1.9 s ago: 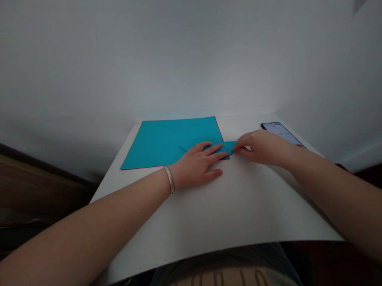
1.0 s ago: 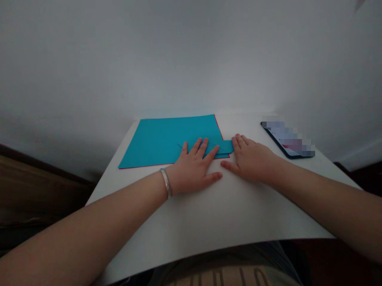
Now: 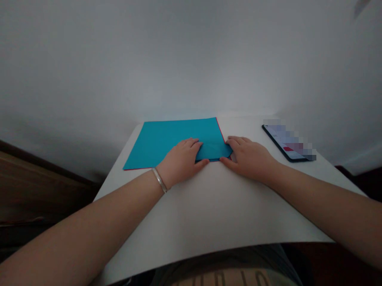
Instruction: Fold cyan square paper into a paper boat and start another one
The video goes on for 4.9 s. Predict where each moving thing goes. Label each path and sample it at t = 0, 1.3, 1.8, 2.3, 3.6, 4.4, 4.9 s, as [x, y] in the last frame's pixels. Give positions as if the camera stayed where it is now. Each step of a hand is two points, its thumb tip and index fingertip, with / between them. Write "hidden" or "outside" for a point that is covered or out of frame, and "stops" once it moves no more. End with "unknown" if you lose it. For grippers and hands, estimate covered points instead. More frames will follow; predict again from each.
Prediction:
cyan folded paper boat: [212, 149] [214, 147] [218, 134] [211, 138] [218, 143] stops
left hand: [208, 160]/[202, 143] [204, 156]/[203, 156] [207, 142]/[207, 138] [210, 133]/[214, 134] [210, 131]/[218, 135] [221, 134]/[225, 141] [217, 132]/[224, 139]
right hand: [222, 158]/[226, 143] [225, 155]/[224, 155] [244, 128]/[237, 110] [218, 141]/[213, 126] [231, 135]/[218, 129] [230, 136]/[216, 137] [229, 133]/[218, 131]

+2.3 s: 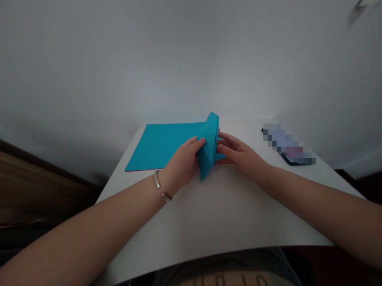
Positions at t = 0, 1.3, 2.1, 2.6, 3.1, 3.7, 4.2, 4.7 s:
cyan folded paper boat: [209, 145] [216, 149] [218, 148] [216, 147] [212, 152] [210, 155] [213, 154] [215, 146]
left hand: [209, 140]/[212, 140] [209, 138]/[216, 142] [218, 141]/[222, 147] [215, 140]/[222, 145] [209, 138]/[212, 142] [207, 138]/[212, 140] [211, 140]/[218, 141] [204, 135]/[212, 137]
right hand: [216, 147]/[212, 133] [228, 142]/[216, 136] [226, 143]/[214, 144] [225, 140]/[216, 138] [229, 154]/[220, 146] [225, 159]/[220, 156] [219, 160]/[216, 153] [229, 135]/[224, 132]

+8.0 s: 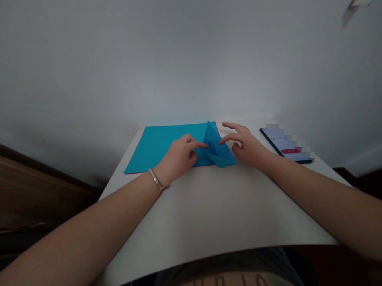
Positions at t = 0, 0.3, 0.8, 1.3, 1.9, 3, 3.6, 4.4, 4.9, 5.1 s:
cyan folded paper boat: [214, 148] [213, 148] [210, 144] [211, 148] [211, 148] [213, 139] [209, 144] [211, 145] [216, 150] [217, 147]
left hand: [194, 152]/[207, 147] [195, 147]/[205, 142] [185, 133]/[185, 125] [189, 135]/[192, 128] [182, 134]/[188, 129] [210, 158]/[208, 155] [195, 150]/[206, 139] [198, 153]/[202, 130] [199, 152]/[193, 146] [198, 147]/[189, 148]
right hand: [235, 144]/[220, 145] [227, 169]/[227, 155] [238, 147]/[233, 146] [238, 145]/[228, 137] [236, 142]/[233, 134] [219, 154]/[215, 153] [228, 152]/[221, 149] [231, 151]/[227, 147] [233, 149]/[238, 146] [235, 144]/[241, 136]

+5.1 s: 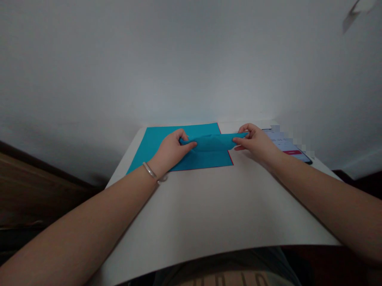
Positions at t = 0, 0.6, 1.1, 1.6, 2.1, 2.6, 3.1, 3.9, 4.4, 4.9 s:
cyan folded paper boat: [214, 142] [213, 133] [210, 135] [212, 140] [222, 132] [243, 124] [250, 120] stops
left hand: [195, 143]/[186, 143] [200, 135]/[184, 120] [202, 135]/[198, 141] [195, 131]/[194, 142] [191, 135]/[187, 122] [198, 146]/[203, 145] [198, 148]/[204, 147] [205, 161]/[205, 151] [205, 160]/[205, 149] [207, 162]/[207, 144]
right hand: [231, 140]/[238, 133] [219, 137]/[219, 134] [222, 139]/[222, 136] [235, 138]/[237, 137] [242, 132]/[245, 133] [254, 128]/[257, 131] [253, 129]/[258, 134] [219, 161]/[215, 151] [215, 162]/[211, 151] [216, 164]/[210, 152]

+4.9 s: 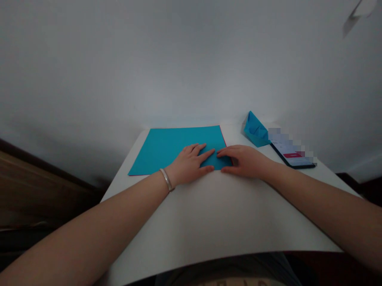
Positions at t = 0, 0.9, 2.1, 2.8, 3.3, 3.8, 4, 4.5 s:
cyan paper sheet: [180, 145] [177, 143] [177, 144] [187, 143] [206, 157] [208, 167] stops
left hand: [213, 167]/[213, 150] [215, 168]/[214, 153] [210, 159]/[210, 158] [211, 168]/[213, 161] [207, 170]/[200, 166] unknown
right hand: [222, 169]/[216, 158] [221, 169]/[212, 157] [223, 160]/[217, 157] [230, 155]/[226, 154] [239, 170]/[240, 169] [240, 180]/[248, 177] [240, 180]/[246, 177] [237, 181]/[242, 178]

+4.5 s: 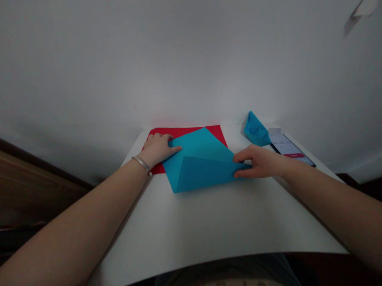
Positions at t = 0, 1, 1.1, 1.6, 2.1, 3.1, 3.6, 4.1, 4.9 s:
cyan paper sheet: [203, 161] [219, 167] [219, 167] [221, 167] [220, 163] [217, 158] [217, 157] [220, 161] [217, 160]
left hand: [181, 146]/[172, 139] [201, 153]/[207, 142] [201, 154]/[206, 142] [200, 152]/[200, 148] unknown
right hand: [234, 177]/[239, 173] [226, 151]/[227, 148] [225, 151]/[225, 147] [225, 148]/[229, 150] [226, 145]/[228, 144] [219, 140]/[213, 136] [214, 141]/[202, 131] [216, 140]/[205, 135] [219, 142]/[216, 136]

